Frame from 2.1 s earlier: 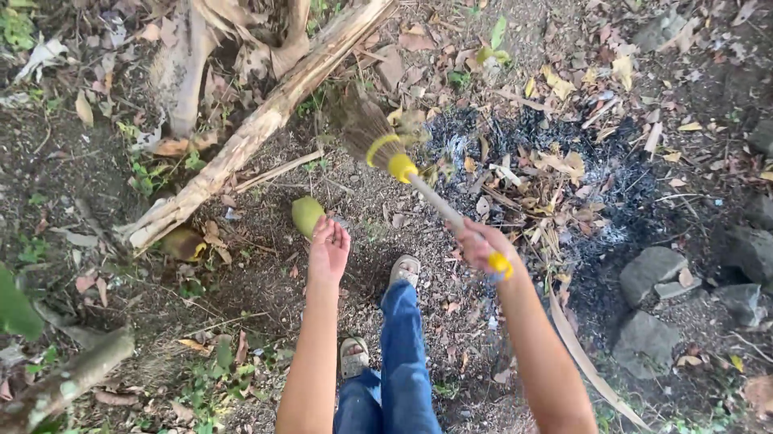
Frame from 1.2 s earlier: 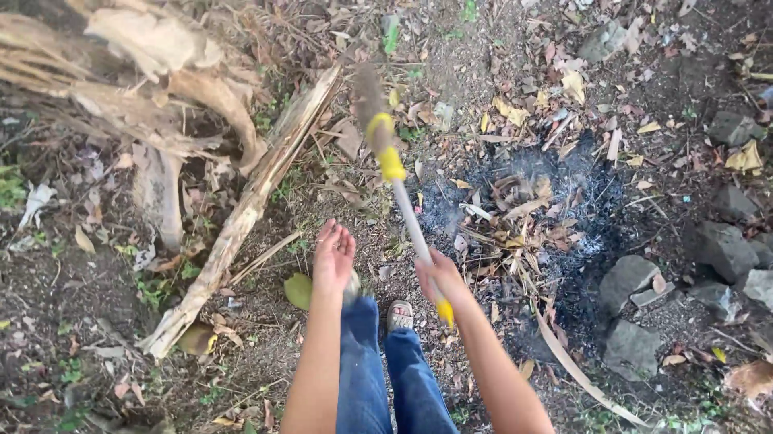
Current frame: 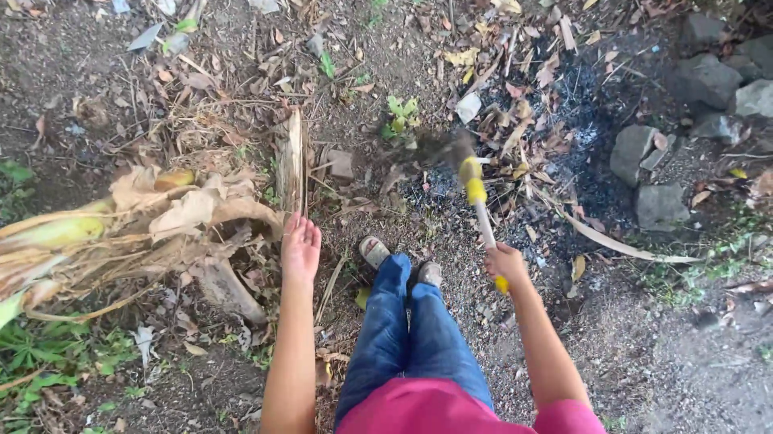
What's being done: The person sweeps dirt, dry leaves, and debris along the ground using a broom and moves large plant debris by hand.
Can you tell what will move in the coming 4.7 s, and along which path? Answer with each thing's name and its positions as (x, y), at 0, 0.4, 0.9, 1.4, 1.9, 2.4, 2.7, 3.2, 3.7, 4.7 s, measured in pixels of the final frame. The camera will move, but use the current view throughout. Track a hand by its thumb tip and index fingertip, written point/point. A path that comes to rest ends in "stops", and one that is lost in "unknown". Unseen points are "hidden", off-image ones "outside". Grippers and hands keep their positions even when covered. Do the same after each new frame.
stick broom with white handle and yellow collar: (477, 197) (430, 202) (424, 98) (316, 27) outside outside outside (494, 13) outside outside
left hand: (303, 225)/(297, 213) (326, 221)/(321, 212) (277, 191)/(270, 181) (203, 53)/(195, 47) outside outside outside outside outside outside
right hand: (486, 248)/(484, 252) (471, 244)/(462, 247) (417, 202)/(422, 186) (351, 63)/(352, 70) (366, 28)/(369, 25) (404, 9)/(409, 24) (459, 38)/(463, 44) (481, 45)/(480, 52) (454, 26)/(457, 29) outside

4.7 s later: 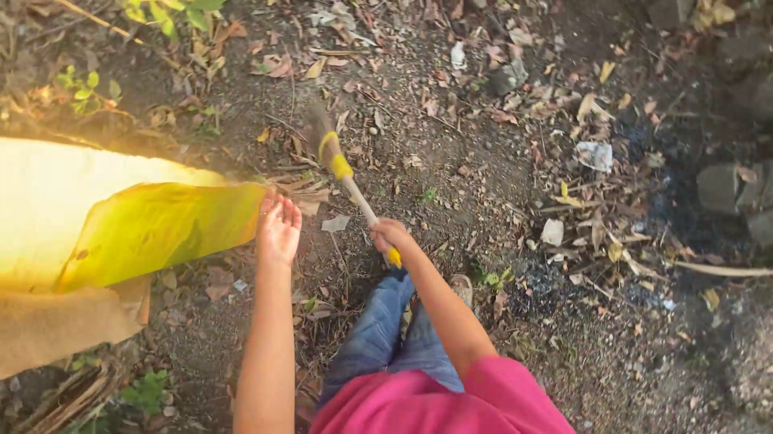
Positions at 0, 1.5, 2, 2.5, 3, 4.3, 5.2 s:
stick broom with white handle and yellow collar: (345, 175) outside outside outside outside outside outside
left hand: (277, 202)/(269, 191) outside outside outside outside outside outside
right hand: (371, 224)/(371, 225) outside outside outside outside outside outside

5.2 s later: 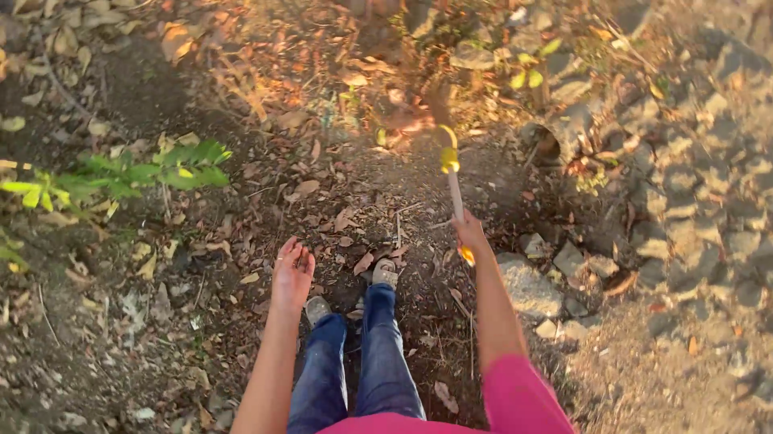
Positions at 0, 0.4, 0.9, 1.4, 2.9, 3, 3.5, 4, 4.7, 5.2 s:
stick broom with white handle and yellow collar: (452, 171) (376, 218) (289, 238) (328, 263) (179, 312) (261, 275) (261, 247) (361, 180) (336, 114) (288, 180)
left hand: (297, 247)/(293, 237) (257, 269)/(255, 260) (206, 313)/(201, 305) (168, 336)/(166, 325) (117, 347)/(115, 337) (114, 353)/(111, 342) (151, 307)/(148, 301) (247, 218)/(241, 209) (233, 218)/(228, 213) (215, 278)/(213, 274)
right hand: (451, 218)/(453, 209) (432, 270)/(428, 252) (308, 290)/(307, 268) (334, 326)/(341, 302) (214, 365)/(219, 344) (274, 332)/(278, 315) (316, 282)/(317, 271) (396, 214)/(394, 206) (397, 133)/(392, 130) (328, 211)/(324, 198)

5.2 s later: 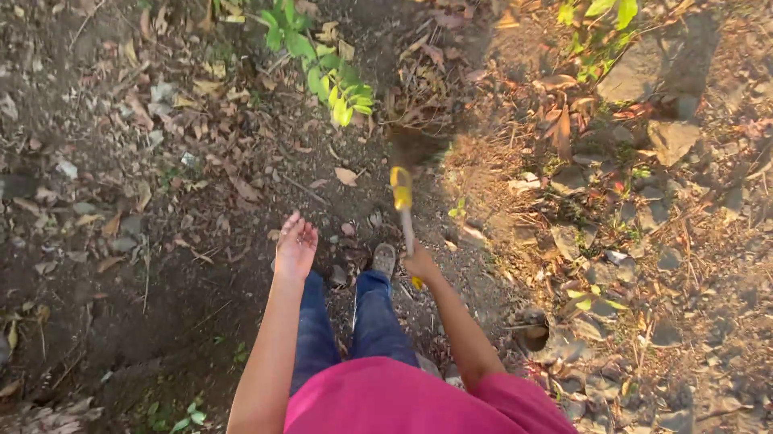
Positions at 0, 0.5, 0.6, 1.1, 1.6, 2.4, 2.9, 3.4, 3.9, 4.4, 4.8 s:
stick broom with white handle and yellow collar: (403, 203) (413, 205) (379, 209) (333, 225) (132, 217) (113, 176) (167, 143) (38, 48) outside (37, 134) (11, 150)
left hand: (298, 223)/(296, 213) (241, 247)/(237, 240) (228, 253)/(224, 246) (171, 242)/(169, 235) (79, 283)/(75, 278) (53, 257)/(55, 251) (35, 251)/(34, 250) outside (5, 210)/(5, 213) (14, 260)/(16, 266) (120, 310)/(124, 318)
right hand: (404, 255)/(409, 240) (405, 264)/(413, 247) (364, 259)/(373, 245) (333, 279)/(344, 267) (164, 262)/(172, 254) (152, 218)/(156, 207) (176, 184)/(180, 177) (88, 106)/(95, 89) (22, 86)/(33, 81) (72, 151)/(79, 152) (86, 156)/(89, 149)

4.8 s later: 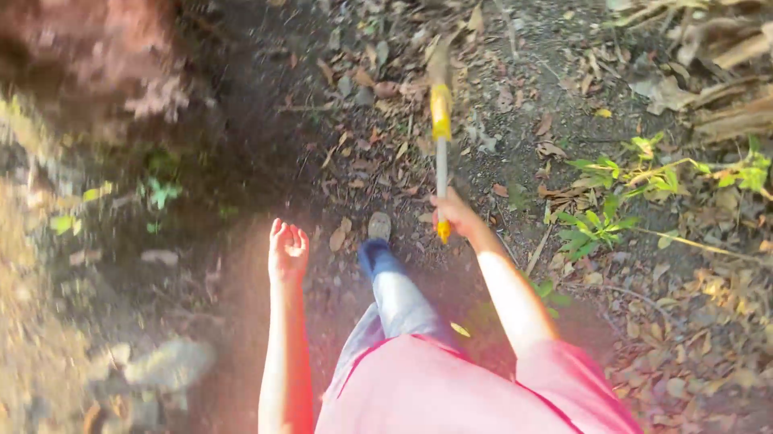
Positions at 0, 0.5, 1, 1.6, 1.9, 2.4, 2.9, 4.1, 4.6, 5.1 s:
stick broom with white handle and yellow collar: (442, 133) (319, 303) (404, 188) (399, 156) (453, 103) (517, 135) (489, 125) (523, 59) (515, 52) outside
left hand: (284, 227)/(276, 219) (271, 346)/(263, 344) (280, 362)/(272, 361) (316, 299)/(307, 296) (374, 233)/(364, 227) (421, 173)/(409, 168) (446, 160)/(432, 156) (397, 77)/(386, 74) (431, 56)/(418, 54) (471, 44)/(459, 41)
right hand: (432, 194)/(438, 193) (362, 310)/(366, 314) (427, 254)/(431, 250) (436, 171)/(437, 182) (479, 171)/(482, 164) (549, 149)/(544, 156) (530, 177)/(526, 174) (550, 75)/(546, 81) (549, 91)/(546, 96) (598, 66)/(598, 71)

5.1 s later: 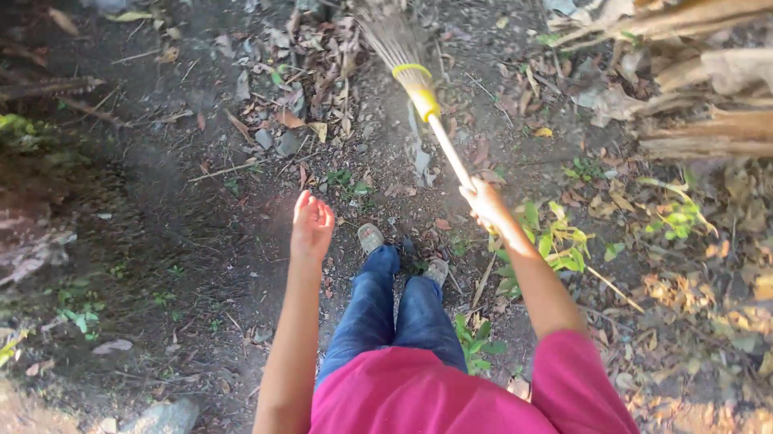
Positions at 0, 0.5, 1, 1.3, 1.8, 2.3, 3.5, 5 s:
stick broom with white handle and yellow collar: (429, 112) (478, 225) (529, 115) (554, 127) (556, 32) outside (333, 66) outside
left hand: (311, 203)/(303, 191) (303, 194)/(294, 181) (349, 124)/(345, 110) (365, 84)/(357, 73) (409, 10)/(399, 2) (361, 16)/(348, 13) (256, 85)/(246, 90) (329, 46)/(318, 57)
right hand: (459, 190)/(462, 191) (458, 236)/(461, 238) (507, 198)/(512, 190) (513, 150)/(512, 154) (552, 112)/(561, 97) (452, 56)/(453, 42) (403, 82)/(398, 91) outside

